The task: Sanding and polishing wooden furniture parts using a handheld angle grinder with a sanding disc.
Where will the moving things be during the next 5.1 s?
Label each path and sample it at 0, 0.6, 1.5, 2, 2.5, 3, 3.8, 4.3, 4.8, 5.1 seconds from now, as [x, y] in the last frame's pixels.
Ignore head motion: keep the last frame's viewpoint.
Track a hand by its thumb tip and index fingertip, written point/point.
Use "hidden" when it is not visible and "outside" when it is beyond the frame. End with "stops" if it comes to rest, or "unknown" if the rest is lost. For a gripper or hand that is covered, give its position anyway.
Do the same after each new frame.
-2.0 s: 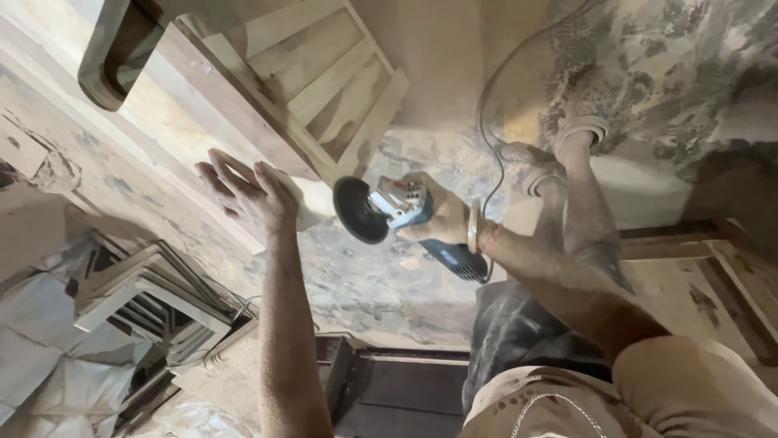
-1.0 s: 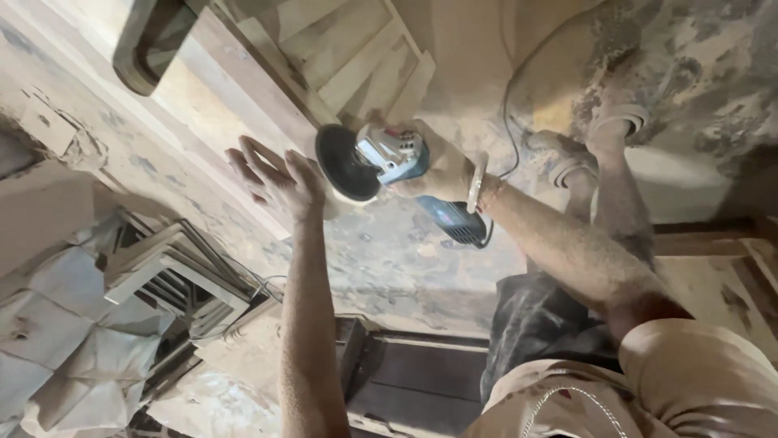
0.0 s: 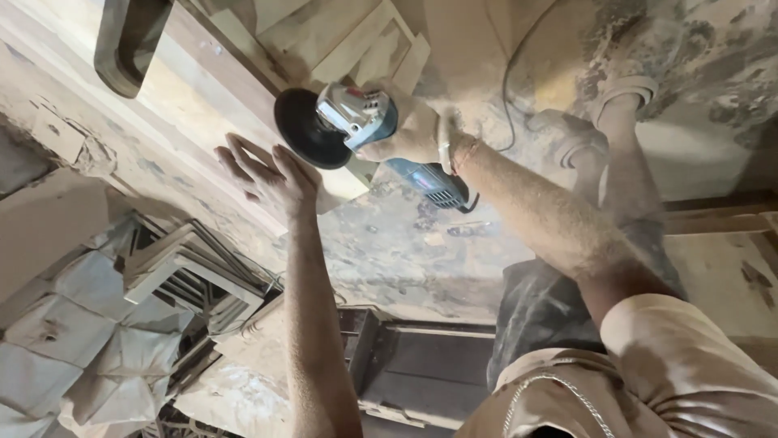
blue angle grinder with black sanding disc: [371, 139] [434, 198] [435, 183] [435, 186] [429, 185] [385, 143] [400, 162] [353, 110] [413, 174] [423, 196]
left hand: [289, 147]/[250, 141] [272, 143]/[226, 133] [280, 144]/[230, 136] stops
right hand: [366, 165]/[361, 98] [432, 216]/[425, 164] [429, 202]/[427, 151] [430, 202]/[428, 149] [427, 200]/[424, 148] [384, 159]/[381, 98] [399, 187]/[391, 127] [349, 132]/[344, 63] [410, 195]/[404, 139] [417, 201]/[413, 146]

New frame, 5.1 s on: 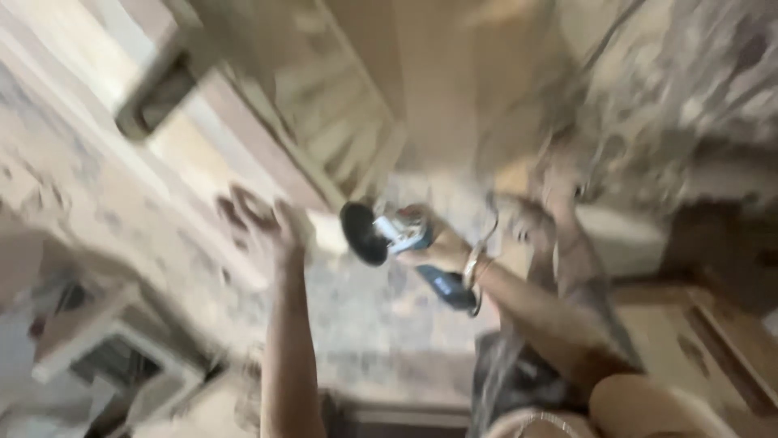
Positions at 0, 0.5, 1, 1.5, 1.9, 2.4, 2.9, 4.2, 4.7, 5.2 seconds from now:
blue angle grinder with black sanding disc: [408, 247] [367, 182] [386, 202] [372, 200] [407, 250] [367, 187] [418, 232] [367, 185] [408, 244] [409, 236]
right hand: [403, 252]/[401, 202] [355, 191]/[356, 141] [378, 214]/[376, 163] [368, 220]/[364, 161] [408, 266]/[402, 213] [366, 209]/[362, 157] [412, 244]/[414, 200] [363, 202]/[365, 151] [408, 265]/[404, 211] [408, 253]/[408, 202]

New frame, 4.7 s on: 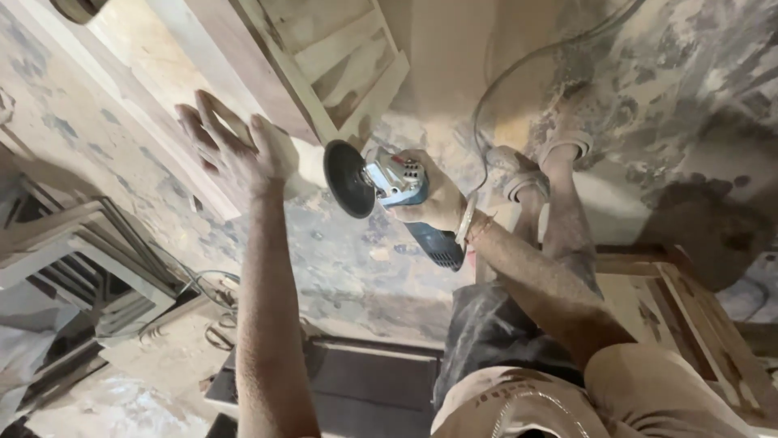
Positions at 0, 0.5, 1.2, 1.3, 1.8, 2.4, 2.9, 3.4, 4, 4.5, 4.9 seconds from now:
blue angle grinder with black sanding disc: [396, 193] [397, 185] [403, 175] [396, 183] [325, 57] [342, 98] [372, 135] [355, 104] [404, 186] [399, 165] [401, 168]
right hand: [394, 216]/[395, 158] [395, 204]/[400, 148] [397, 188]/[405, 139] [394, 198]/[398, 147] [316, 74]/[323, 2] [330, 115]/[335, 46] [367, 155]/[368, 93] [350, 127]/[353, 64] [396, 201]/[400, 149] [392, 180]/[399, 131] [393, 187]/[397, 138]

